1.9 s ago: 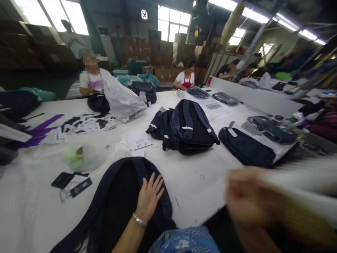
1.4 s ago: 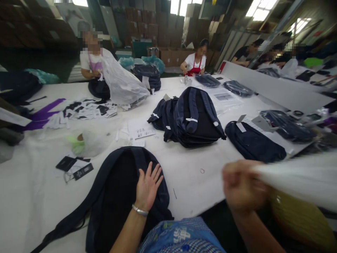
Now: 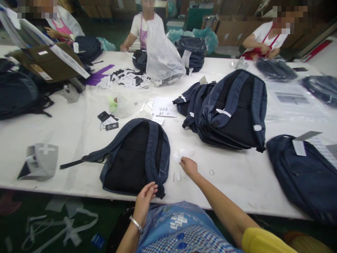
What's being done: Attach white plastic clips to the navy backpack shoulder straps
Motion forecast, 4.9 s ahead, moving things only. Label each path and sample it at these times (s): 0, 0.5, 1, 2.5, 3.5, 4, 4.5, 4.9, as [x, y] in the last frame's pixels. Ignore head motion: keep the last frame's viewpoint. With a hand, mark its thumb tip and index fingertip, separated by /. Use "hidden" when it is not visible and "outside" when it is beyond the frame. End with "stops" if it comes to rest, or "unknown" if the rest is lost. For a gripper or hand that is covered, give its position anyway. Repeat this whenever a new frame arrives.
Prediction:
white plastic clip: hidden [189, 158] [160, 174] [157, 172] [158, 173] [162, 169] [150, 171] [140, 173]
left hand: [154, 186]/[154, 183] [141, 175]/[141, 175] [150, 175]/[152, 176] [152, 172]/[154, 173] [146, 171]/[150, 175] [148, 174]/[150, 173] [145, 175]/[146, 172] [147, 175]/[146, 176]
right hand: [181, 163]/[182, 163] [186, 158]/[185, 160] [157, 181]/[159, 181] [156, 179]/[158, 180] [155, 180]/[158, 181] [160, 174]/[160, 175] [155, 179]/[155, 180] [154, 176]/[150, 178]

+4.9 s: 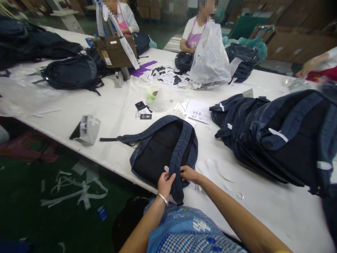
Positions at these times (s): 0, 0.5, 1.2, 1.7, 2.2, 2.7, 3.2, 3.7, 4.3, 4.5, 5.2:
white plastic clip: [167, 169] [165, 172] [168, 173] [170, 174] stops
left hand: [175, 173]/[171, 173] [175, 173]/[172, 173] [175, 174]/[172, 175] [170, 175]/[171, 173] [171, 177]/[171, 175] [172, 175]/[171, 174] [172, 175]/[169, 171] [166, 174]/[166, 171] [175, 178]/[170, 168] stops
right hand: [179, 177]/[175, 177] [178, 177]/[178, 175] [178, 173]/[174, 173] [173, 173]/[173, 174] [172, 173]/[173, 174] [173, 174]/[172, 175] [173, 175]/[174, 177] [176, 172]/[175, 174] [177, 179]/[176, 175] [178, 178]/[177, 176] [178, 176]/[177, 172]

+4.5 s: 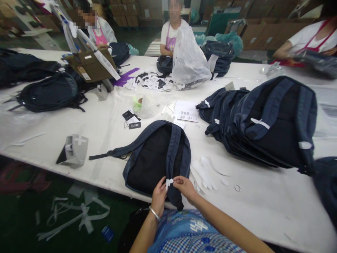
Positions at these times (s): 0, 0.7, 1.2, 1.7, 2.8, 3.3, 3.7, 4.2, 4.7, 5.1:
navy backpack: [157, 160] [157, 160] [157, 160] [157, 160] [158, 160] [158, 160] [158, 160] [161, 163] [163, 164] [160, 162]
left hand: [169, 184]/[165, 176] [169, 183]/[165, 177] [169, 184]/[165, 176] [170, 184]/[166, 176] [167, 184]/[167, 184] [169, 181]/[168, 178] [170, 181]/[170, 179] [167, 182]/[168, 182] [173, 183]/[172, 182] [173, 184]/[165, 177]
right hand: [174, 183]/[173, 181] [174, 182]/[172, 177] [170, 182]/[168, 181] [171, 180]/[167, 182] [172, 179]/[170, 182] [175, 187]/[176, 187] [174, 194]/[173, 191] [179, 182]/[177, 177] [176, 180]/[175, 179] [188, 197]/[184, 187]

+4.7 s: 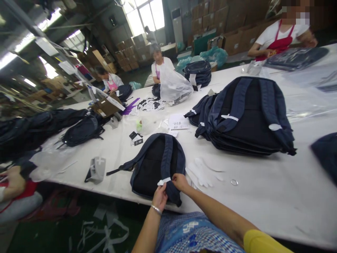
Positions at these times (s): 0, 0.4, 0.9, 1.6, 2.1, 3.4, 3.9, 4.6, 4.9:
navy backpack: [158, 167] [156, 166] [155, 166] [156, 167] [155, 167] [124, 157] [121, 161] [128, 163] [131, 162]
left hand: [167, 182]/[167, 182] [168, 184]/[163, 180] [174, 181]/[170, 168] [176, 190]/[169, 173] [174, 189]/[166, 172] [113, 149]/[119, 150] [112, 150]/[118, 148] [118, 162]/[120, 163] [122, 163]/[127, 158]
right hand: [172, 181]/[172, 181] [182, 194]/[178, 185] [179, 191]/[177, 189] [173, 176]/[175, 180] [178, 174]/[178, 178] [113, 153]/[115, 158] [113, 131]/[117, 133] [115, 135]/[121, 131] [114, 136]/[118, 133]

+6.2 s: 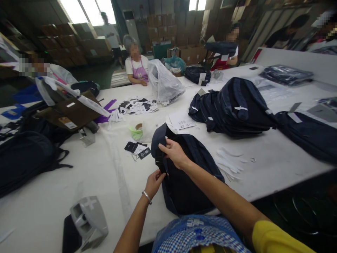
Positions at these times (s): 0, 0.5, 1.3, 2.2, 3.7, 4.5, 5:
left hand: [166, 174]/[167, 172] [167, 177]/[167, 175] [168, 184]/[167, 179] [169, 184]/[170, 182] [165, 188]/[167, 190] [164, 186]/[167, 185] [164, 184]/[167, 183]
right hand: [159, 146]/[157, 144] [170, 186]/[170, 182] [171, 207]/[169, 210] [171, 196]/[168, 200] [173, 199]/[171, 197] [172, 188]/[169, 184] [171, 190]/[169, 189]

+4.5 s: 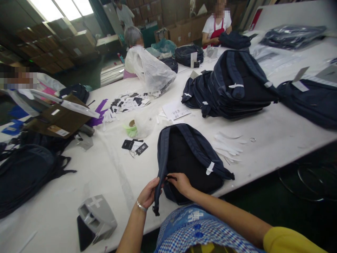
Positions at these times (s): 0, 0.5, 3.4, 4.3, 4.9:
navy backpack: [189, 162] [188, 161] [198, 175] [197, 178] [193, 173]
left hand: [159, 179]/[163, 177] [159, 177]/[162, 176] [180, 191]/[178, 185] [175, 189]/[174, 182] [167, 184]/[166, 178]
right hand: [169, 179]/[166, 176] [168, 181]/[166, 180] [179, 182]/[176, 183] [184, 188]/[179, 182] [171, 180]/[170, 180]

